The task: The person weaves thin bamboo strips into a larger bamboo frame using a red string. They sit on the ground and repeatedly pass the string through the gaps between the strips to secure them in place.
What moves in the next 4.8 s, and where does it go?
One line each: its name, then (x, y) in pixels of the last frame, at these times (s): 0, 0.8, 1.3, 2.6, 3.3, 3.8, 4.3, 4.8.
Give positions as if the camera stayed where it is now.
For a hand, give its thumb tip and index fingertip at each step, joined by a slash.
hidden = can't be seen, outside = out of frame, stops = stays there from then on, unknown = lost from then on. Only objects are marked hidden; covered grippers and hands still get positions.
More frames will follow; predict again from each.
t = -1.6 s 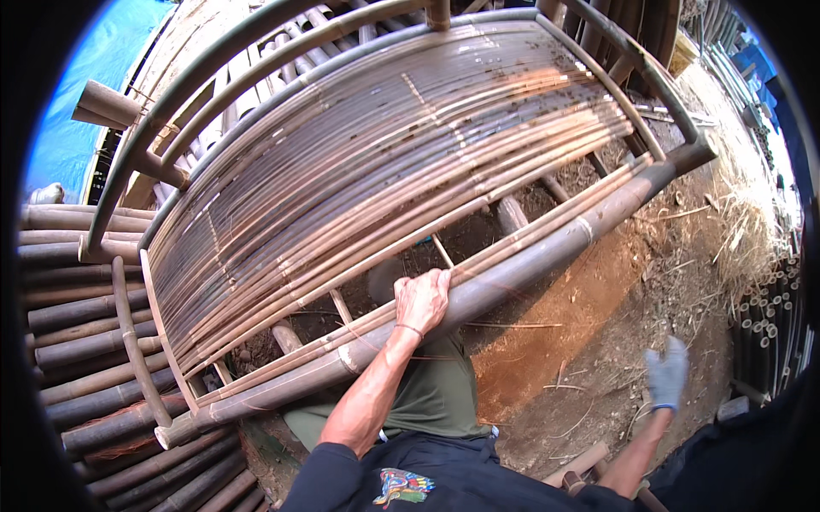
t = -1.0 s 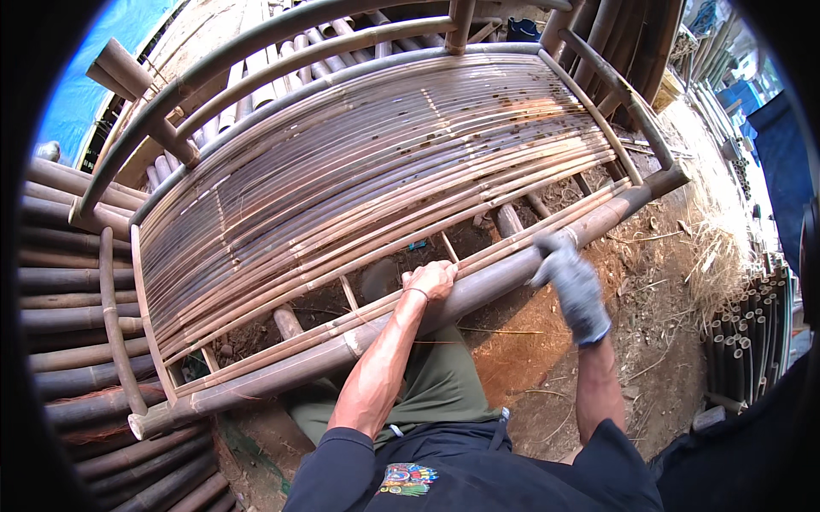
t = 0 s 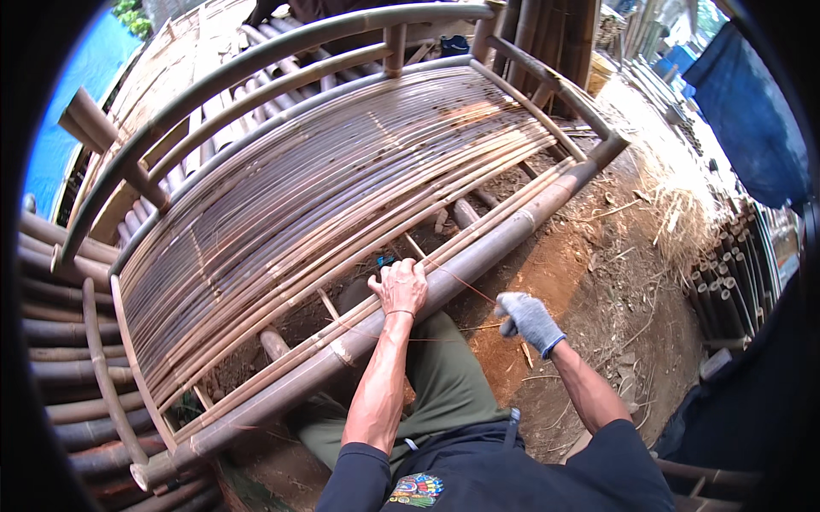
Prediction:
thin red string: (464, 283) (451, 271) stops
thin red string: hidden hidden (613, 195) (607, 219) (550, 272) (569, 240) (592, 201) (573, 171)
left hand: (418, 263)/(414, 266) (438, 254)/(422, 236) (587, 201)/(585, 186) (549, 160)/(537, 154) (556, 159)/(555, 154) (580, 170)/(578, 169) (605, 190)/(598, 186) (527, 191)/(519, 203)
right hand: (506, 311)/(507, 312) (570, 203)/(586, 200) (640, 206)/(639, 199) (679, 234)/(679, 245) (601, 312)/(600, 318) (592, 301)/(590, 304) (573, 209)/(559, 209) (593, 179)/(591, 182)

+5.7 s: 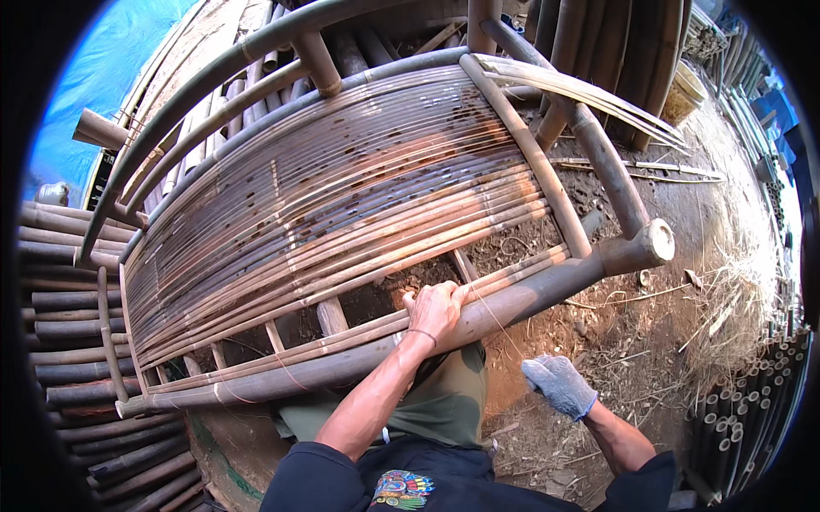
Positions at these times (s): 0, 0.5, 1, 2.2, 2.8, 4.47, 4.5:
thin red string: (497, 323) hidden hidden (444, 258) (560, 300) (504, 315) (505, 315)
thin bamboo strip: (292, 307) (309, 310) (296, 337) stops
left hand: (464, 289)/(456, 295) (384, 290)/(384, 283) (409, 298)/(404, 299) (445, 273)/(446, 275) (452, 279)/(445, 285) (463, 281)/(458, 284) (465, 281)/(460, 283)
right hand: (532, 380)/(530, 372) (501, 248)/(505, 243) (589, 273)/(587, 264) (504, 239)/(527, 201) (683, 365)/(682, 356) (534, 354)/(538, 354) (535, 350)/(541, 352)

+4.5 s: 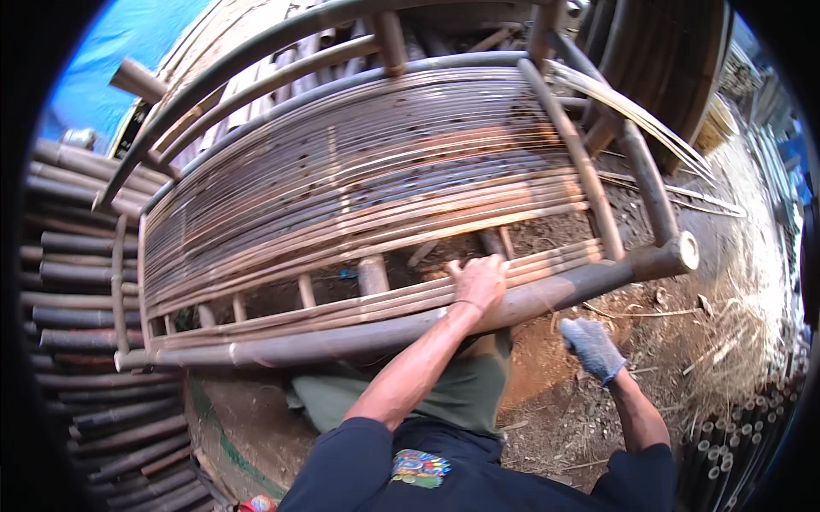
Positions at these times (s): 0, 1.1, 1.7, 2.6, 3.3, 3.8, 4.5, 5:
thin red string: (327, 340) (338, 368) (377, 448) (331, 273) (311, 290) (416, 331) (330, 332) (335, 332)
left hand: (506, 264)/(500, 266) (308, 344)/(313, 339) (366, 404)/(341, 393) (326, 289)/(325, 288) (289, 280)/(297, 280) (315, 300)/(320, 302) (322, 298)/(331, 286) (322, 300)/(331, 296)
right hand: (565, 337)/(570, 340) (384, 420)/(359, 406) (435, 456)/(437, 478) (356, 291)/(354, 285) (307, 303)/(318, 304) (546, 438)/(569, 427) (333, 341)/(355, 345) (346, 335)/(356, 331)

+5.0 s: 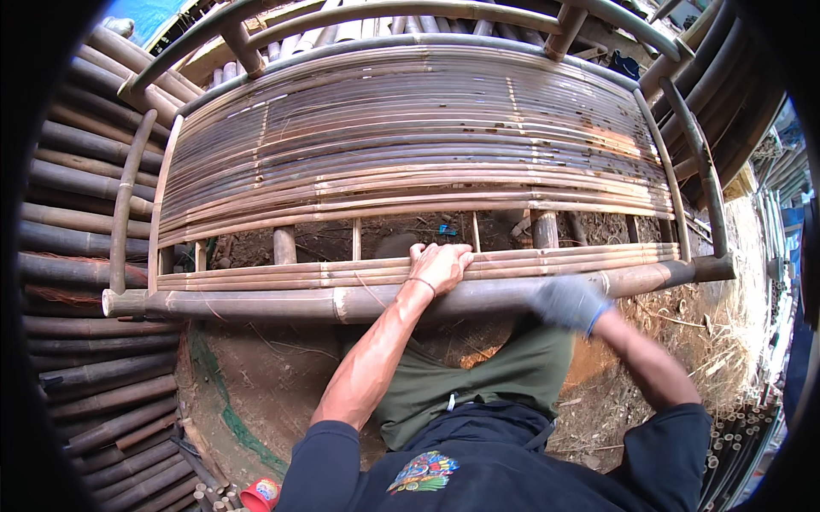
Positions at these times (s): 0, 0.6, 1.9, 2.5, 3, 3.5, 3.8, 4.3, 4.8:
thin red string: (497, 289) (493, 285) (485, 304) hidden hidden hidden hidden hidden hidden
thin red string: (372, 294) (372, 294) hidden (364, 235) (493, 398) (400, 368) (363, 338) (348, 300) (403, 308)
thin red string: (220, 317) (220, 317) (220, 317) (220, 317) (220, 317) (220, 317) (220, 317) (220, 317) (251, 332)
left hand: (471, 253)/(470, 251) (445, 248)/(445, 235) (320, 245)/(329, 241) (357, 244)/(356, 248) (403, 346)/(421, 327) (377, 443)/(390, 441) (352, 256)/(354, 260) (360, 261)/(361, 264) (296, 253)/(285, 241)
right hand: (529, 292)/(532, 289) (512, 336)/(512, 334) (499, 198)/(509, 206) (382, 248)/(379, 227) outside (383, 282)/(380, 279) (449, 215)/(404, 210) (344, 335)/(338, 317) (401, 346)/(402, 346)

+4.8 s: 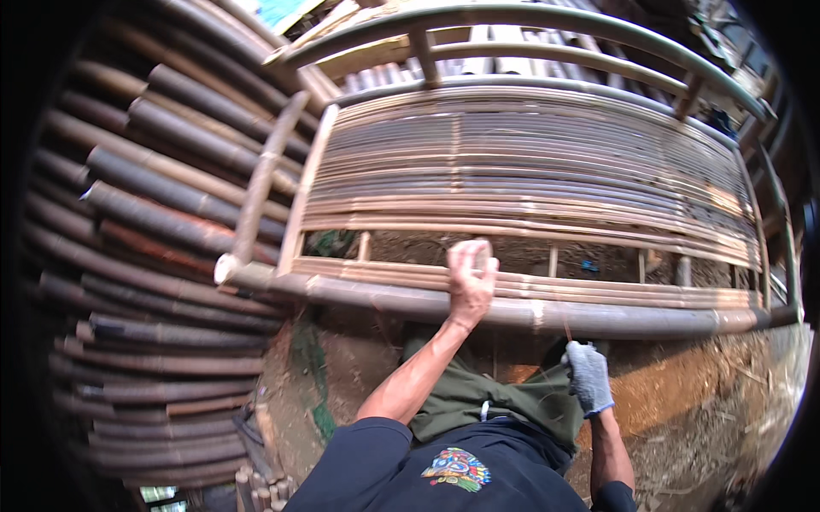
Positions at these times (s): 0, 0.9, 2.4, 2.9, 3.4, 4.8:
thin red string: (415, 329) (482, 367) (398, 323) (422, 360) (402, 267) hidden
thin bamboo strip: (592, 241) (592, 241) (592, 241) (592, 241) (592, 241) (591, 275)
left hand: (490, 262)/(481, 248) (483, 400)/(478, 390) (364, 262)/(365, 243) (372, 401)/(374, 391) (372, 265)/(374, 272) (357, 256)/(350, 250)
right hand: (565, 361)/(567, 360) (449, 339)/(448, 332) (439, 328)/(448, 323) (369, 271)/(383, 277) (398, 249)/(417, 261) (490, 252)/(493, 258)

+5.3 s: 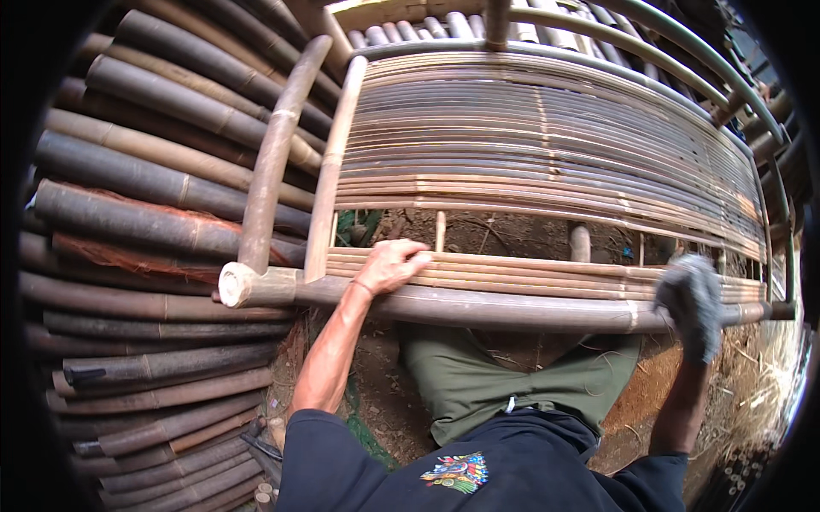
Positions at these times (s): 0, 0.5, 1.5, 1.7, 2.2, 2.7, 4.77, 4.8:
thin red string: hidden (416, 227) (500, 340) (565, 354) (484, 240) (471, 258) (503, 310) (503, 310)
left hand: (430, 261)/(424, 246) (402, 235)/(414, 230) (450, 260)/(440, 232) (512, 357)/(512, 339) (424, 254)/(427, 245) (433, 254)/(435, 249) (647, 292)/(649, 280) (647, 290)/(648, 280)
right hand: (678, 277)/(668, 280) (603, 229)/(604, 227) (527, 364)/(540, 353) (689, 339)/(686, 338) (528, 234)/(519, 247) (506, 252)/(517, 266) (705, 368)/(701, 366) (703, 368)/(699, 366)

